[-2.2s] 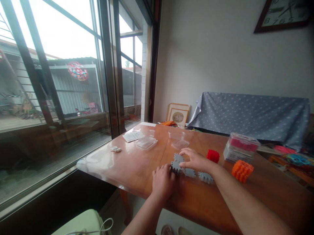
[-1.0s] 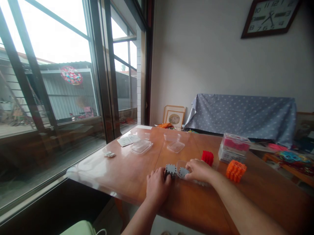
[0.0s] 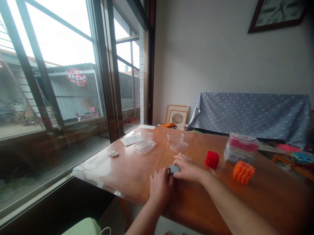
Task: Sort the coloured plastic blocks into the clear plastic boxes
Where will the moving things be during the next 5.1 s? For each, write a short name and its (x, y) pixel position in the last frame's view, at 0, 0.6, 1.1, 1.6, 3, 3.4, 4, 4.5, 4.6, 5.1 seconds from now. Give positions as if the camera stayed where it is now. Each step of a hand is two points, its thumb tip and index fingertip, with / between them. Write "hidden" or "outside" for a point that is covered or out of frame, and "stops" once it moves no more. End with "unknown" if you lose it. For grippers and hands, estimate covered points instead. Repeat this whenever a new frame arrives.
grey toothed plastic block: (175, 169) (174, 168) (173, 163) (173, 158) (186, 172) stops
grey toothed plastic block: hidden hidden (175, 170) (175, 170) (175, 170) (175, 170) (175, 170) (174, 170) (174, 170) (190, 159)
right hand: (177, 176)/(175, 168) (175, 169)/(174, 160) (177, 166)/(177, 168) (176, 157)/(177, 160) (191, 177)/(193, 172) (191, 174)/(194, 171) (187, 169)/(187, 168) (176, 177)/(174, 170) (176, 177)/(173, 168) (190, 167)/(190, 157)

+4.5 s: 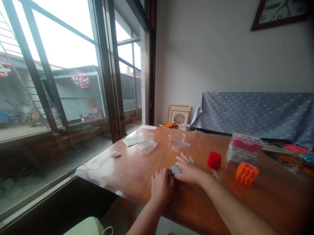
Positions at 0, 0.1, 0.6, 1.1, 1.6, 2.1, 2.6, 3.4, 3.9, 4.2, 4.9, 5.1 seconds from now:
grey toothed plastic block: (176, 170) (176, 170) (191, 159) (206, 175) (207, 178) hidden hidden hidden hidden hidden (207, 180) (207, 180)
grey toothed plastic block: hidden hidden (175, 171) (175, 171) (175, 171) (176, 171) (174, 168) (188, 171) (186, 172) (186, 172) (186, 172) hidden
grey toothed plastic block: hidden hidden hidden hidden hidden hidden hidden (175, 171) (175, 171) (175, 172) (190, 164) (189, 169)
left hand: (171, 177)/(172, 175) (170, 177)/(171, 173) (170, 178)/(169, 170) (170, 178)/(170, 172) (170, 178)/(171, 173) (171, 178)/(170, 173) (169, 178)/(167, 167) (169, 179)/(170, 172) (167, 179)/(167, 169) stops
right hand: (177, 177)/(176, 170) (177, 178)/(175, 169) (192, 167)/(192, 157) (209, 181)/(206, 170) (203, 174)/(203, 166) (177, 178)/(176, 169) (176, 173)/(177, 167) (191, 175)/(190, 165) (179, 175)/(177, 165) (175, 179)/(176, 173) (190, 170)/(190, 162) (190, 176)/(190, 167)

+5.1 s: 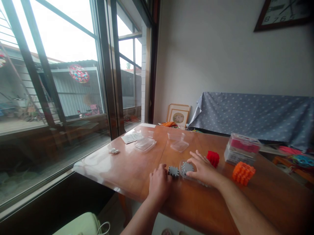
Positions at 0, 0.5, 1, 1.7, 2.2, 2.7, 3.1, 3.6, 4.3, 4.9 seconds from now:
grey toothed plastic block: (173, 170) (173, 170) (173, 171) (194, 161) (203, 173) hidden hidden hidden (204, 176) (204, 176)
grey toothed plastic block: hidden hidden hidden (174, 171) (174, 171) (174, 171) (173, 171) (173, 171) (186, 158) (186, 167)
right hand: (188, 174)/(188, 165) (184, 171)/(184, 163) (175, 177)/(175, 171) (194, 167)/(196, 160) (207, 180)/(205, 171) (186, 174)/(186, 166) (175, 177)/(175, 170) (174, 177)/(175, 171) (187, 163)/(188, 156) (189, 169)/(188, 161)

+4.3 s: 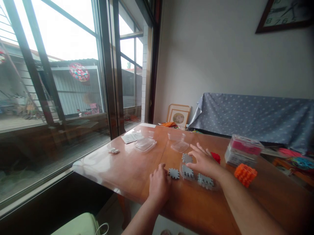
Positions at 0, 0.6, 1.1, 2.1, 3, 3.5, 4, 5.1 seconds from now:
grey toothed plastic block: (187, 159) (187, 169) (189, 170) stops
grey toothed plastic block: (174, 173) (174, 173) (175, 173) (170, 158) (209, 175) stops
left hand: (166, 178)/(165, 167) (166, 178)/(167, 167) (172, 177)/(169, 167) (170, 162)/(168, 158) (204, 172)/(207, 166) (182, 163)/(182, 159) (181, 169)/(183, 165) unknown
right hand: (188, 164)/(189, 157) (190, 171)/(189, 162) (223, 178)/(221, 177) (225, 182)/(221, 184) (227, 182)/(222, 182) stops

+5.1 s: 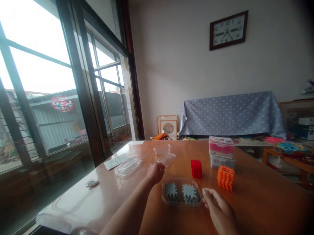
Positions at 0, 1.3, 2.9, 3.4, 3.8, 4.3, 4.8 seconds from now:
clear plastic lid: hidden (171, 166) (177, 177) (182, 188) stops

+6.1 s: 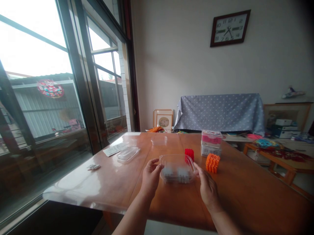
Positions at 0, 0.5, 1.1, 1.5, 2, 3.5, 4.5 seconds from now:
clear plastic box: (177, 176) (176, 174) (176, 174) (176, 173) (175, 172) (192, 148) (212, 127)
clear plastic lid: (177, 164) (176, 171) (176, 170) (176, 169) (175, 168) (192, 144) (213, 123)
left hand: (163, 165)/(161, 162) (161, 167)/(159, 166) (163, 167)/(162, 171) (163, 166)/(162, 173) (164, 166)/(163, 171) (173, 145)/(175, 150) (171, 155)/(169, 160)
right hand: (202, 172)/(195, 165) (193, 172)/(192, 167) (191, 173)/(190, 169) (190, 172)/(189, 168) (190, 171)/(187, 169) (209, 150)/(207, 150) (224, 126)/(226, 127)

